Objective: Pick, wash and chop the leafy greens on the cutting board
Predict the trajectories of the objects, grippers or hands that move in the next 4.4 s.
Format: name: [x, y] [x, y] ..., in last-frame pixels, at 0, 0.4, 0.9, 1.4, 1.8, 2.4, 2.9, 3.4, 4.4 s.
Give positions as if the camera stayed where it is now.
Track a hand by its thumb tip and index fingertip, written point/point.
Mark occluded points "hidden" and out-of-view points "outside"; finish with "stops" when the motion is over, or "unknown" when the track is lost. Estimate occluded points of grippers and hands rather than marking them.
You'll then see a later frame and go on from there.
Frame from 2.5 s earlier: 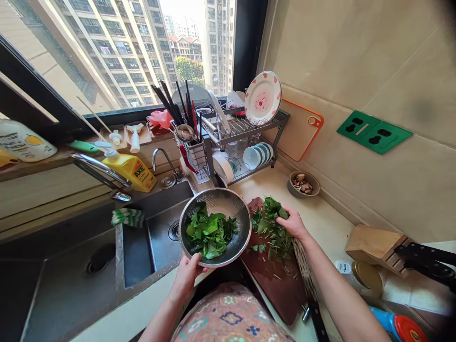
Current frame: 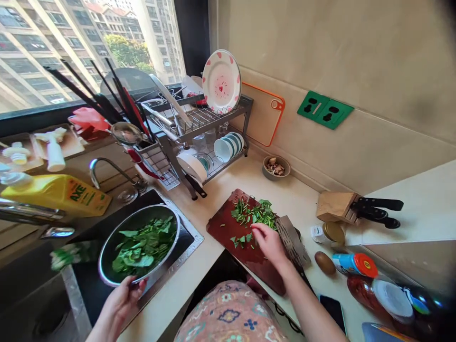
round steel colander: [140, 245] [147, 251] [154, 247] stops
chopped leafy greens: [255, 217] [253, 220] [257, 220] [263, 220] [259, 220] [261, 229] [252, 223] [251, 223] [260, 231]
cleaver with black handle: [294, 245] [294, 245] [294, 245] [308, 217] [306, 236] [311, 250] [323, 263] [321, 264] [312, 266]
left hand: [139, 277]/[136, 275] [149, 275]/[148, 269] [194, 233]/[190, 227] [261, 223]/[265, 218] [267, 245]/[270, 243] [256, 220]/[252, 221] [277, 242]/[275, 244] [277, 244]/[275, 244] [267, 223]/[266, 224]
right hand: [256, 229]/[251, 226] [265, 215]/[260, 211] [270, 205]/[266, 203] [290, 245]/[288, 241] [303, 278]/[301, 262] [306, 296]/[302, 282] [316, 311]/[311, 295] [312, 311]/[306, 293] [308, 313]/[302, 295]

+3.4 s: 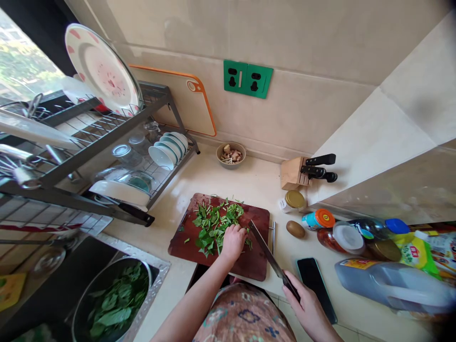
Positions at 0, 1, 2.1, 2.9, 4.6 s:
chopped leafy greens: [216, 225] [226, 230] [223, 228] [224, 234] [224, 236]
cleaver with black handle: [269, 254] [263, 259] [270, 238] [260, 233] hidden
left hand: [246, 234]/[245, 235] [229, 220]/[230, 221] [237, 225]/[239, 222] [222, 216]/[228, 214] [237, 199]/[242, 197]
right hand: [285, 288]/[279, 271] [281, 292]/[276, 275] [284, 268]/[281, 254] [274, 258]/[271, 244] unknown

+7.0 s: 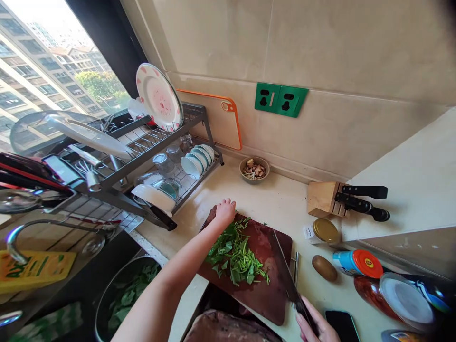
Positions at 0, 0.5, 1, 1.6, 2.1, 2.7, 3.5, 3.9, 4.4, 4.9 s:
chopped leafy greens: [237, 254] [238, 256] [242, 258] [244, 246] [152, 261] [141, 290] [137, 296] stops
cleaver with black handle: [286, 273] [257, 264] [268, 298] [250, 290] [161, 312] [159, 279] [241, 250] [240, 266] [269, 291] [227, 269]
left hand: [236, 213]/[236, 211] [221, 229]/[226, 227] [246, 292]/[247, 252] [257, 272]/[258, 255] [152, 289]/[150, 271] [141, 291]/[143, 282] [121, 293]/[121, 297] [205, 243]/[207, 233] [223, 248]/[227, 235] [233, 254]/[234, 238]
right hand: [294, 307]/[292, 290] [277, 295]/[272, 277] [271, 340]/[268, 329] [254, 322]/[253, 323] [162, 336]/[172, 335] [163, 304]/[175, 290] [261, 267]/[254, 254] [260, 295]/[255, 277] [277, 335]/[274, 341] [224, 294]/[226, 298]

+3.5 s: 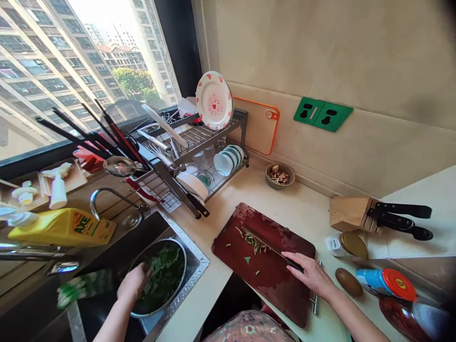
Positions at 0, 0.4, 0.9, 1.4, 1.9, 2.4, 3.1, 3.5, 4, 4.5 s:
cleaver with black handle: [269, 246] [269, 261] [295, 290] [256, 261] [166, 270] [170, 260] [280, 290] [261, 279] [218, 270] [152, 274]
left hand: [154, 266]/[152, 270] [234, 235]/[235, 226] [251, 242]/[255, 230] [261, 249]/[261, 234] [157, 257]/[161, 248] [150, 269]/[156, 263] [248, 263]/[248, 258] [234, 239]/[236, 230] [205, 246]/[208, 240] [148, 291]/[153, 287]
right hand: [290, 265]/[282, 252] [291, 290]/[283, 274] [307, 332]/[300, 340] [255, 283]/[254, 289] [165, 288]/[174, 290] [178, 277]/[185, 280] [294, 327]/[293, 335] [273, 308]/[272, 314] [231, 294]/[233, 298] [149, 293]/[160, 288]

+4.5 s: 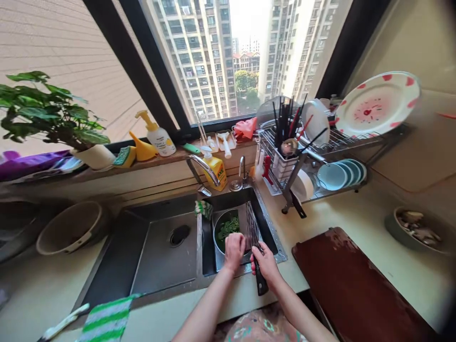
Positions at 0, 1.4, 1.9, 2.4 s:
cleaver with black handle: [253, 233] [231, 209] [223, 206] [229, 210]
left hand: [240, 241]/[242, 241] [203, 186]/[207, 188] [228, 191]/[228, 194] [225, 193]/[227, 193]
right hand: [252, 245]/[253, 246] [246, 212]/[237, 212] [230, 200]/[229, 204] [236, 203]/[238, 207]

